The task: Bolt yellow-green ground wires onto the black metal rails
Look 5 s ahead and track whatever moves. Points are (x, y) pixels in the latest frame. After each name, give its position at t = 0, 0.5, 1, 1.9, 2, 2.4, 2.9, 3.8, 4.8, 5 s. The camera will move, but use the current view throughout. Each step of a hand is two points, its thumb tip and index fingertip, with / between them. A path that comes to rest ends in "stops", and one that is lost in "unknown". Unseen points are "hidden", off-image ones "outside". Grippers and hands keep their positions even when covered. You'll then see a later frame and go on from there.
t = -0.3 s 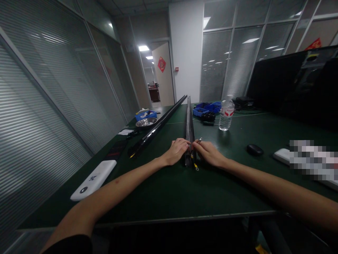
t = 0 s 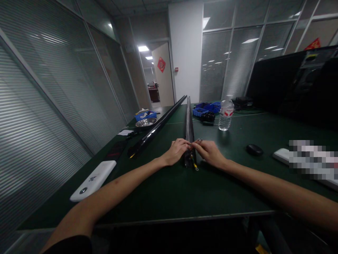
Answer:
right hand: (192, 145)/(192, 151) (191, 146)/(192, 153) (193, 142)/(194, 151) (192, 144)/(194, 153) (192, 144)/(193, 153) (193, 142)/(199, 154) (193, 142)/(198, 153) (193, 142)/(195, 151) stops

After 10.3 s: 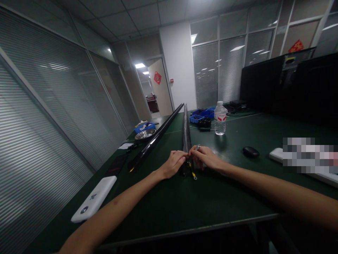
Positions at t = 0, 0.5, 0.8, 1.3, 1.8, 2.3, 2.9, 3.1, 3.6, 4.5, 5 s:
left hand: (184, 157)/(189, 157) (184, 156)/(189, 159) (184, 157)/(191, 157) (185, 157)/(191, 157) (185, 157)/(191, 156) (185, 157)/(191, 159) (184, 157)/(191, 157) (183, 155)/(189, 154) (176, 149)/(183, 147) (173, 148)/(180, 145) (173, 148)/(180, 145)

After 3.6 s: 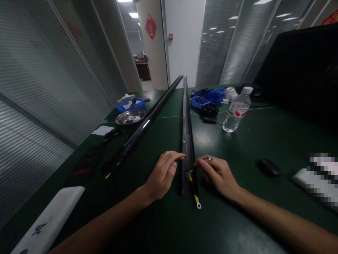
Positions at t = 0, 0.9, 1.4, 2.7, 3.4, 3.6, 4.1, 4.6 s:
small silver wrench: (209, 159) (207, 158) (202, 159) (212, 168) (200, 153) (200, 154) (201, 157) (201, 161)
left hand: (175, 163)/(185, 158) (170, 157)/(181, 152) (170, 158)/(181, 152) (177, 165)/(187, 161) (185, 170)/(194, 170) (184, 170)/(194, 169) (183, 170)/(193, 169) (185, 170)/(192, 173)
right hand: (200, 162)/(195, 168) (198, 162)/(193, 166) (194, 163)/(192, 169) (201, 170)/(195, 172) (194, 158)/(195, 168) (194, 158)/(194, 167) (194, 161)/(193, 168) (194, 165)/(192, 170)

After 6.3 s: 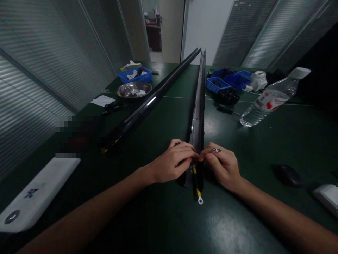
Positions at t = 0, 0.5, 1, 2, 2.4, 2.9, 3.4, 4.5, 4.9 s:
small silver wrench: (215, 150) (213, 151) (212, 149) (212, 149) (210, 148) (210, 148) (215, 144) (216, 152) (222, 154)
left hand: (191, 160)/(199, 164) (197, 162)/(199, 162) (197, 161)/(199, 162) (198, 161)/(197, 166) (197, 160)/(196, 165) (199, 162)/(197, 166) (201, 162)/(203, 161) (201, 168)/(199, 163) (204, 162)/(206, 168)

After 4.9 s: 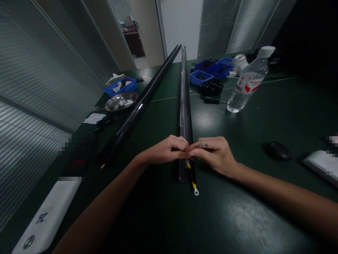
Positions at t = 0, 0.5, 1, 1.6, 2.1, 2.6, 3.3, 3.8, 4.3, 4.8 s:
small silver wrench: (204, 146) (200, 144) (200, 148) (198, 145) (198, 146) (198, 143) (195, 142) (195, 140) (198, 141) (198, 146)
left hand: (192, 157)/(195, 162) (189, 157)/(194, 162) (190, 157)/(191, 162) (190, 157)/(189, 160) (190, 155)/(188, 160) (192, 158)/(190, 158) (189, 157)/(189, 160) (190, 159)/(186, 159) (190, 158)/(195, 159) (190, 159)/(193, 161)
right hand: (190, 154)/(188, 157) (189, 150)/(192, 159) (189, 152)/(192, 160) (188, 152)/(189, 159) (188, 151)/(188, 157) (190, 148)/(192, 158) (190, 148)/(190, 160) (187, 146)/(188, 158) (188, 148)/(190, 156) (187, 148)/(198, 161)

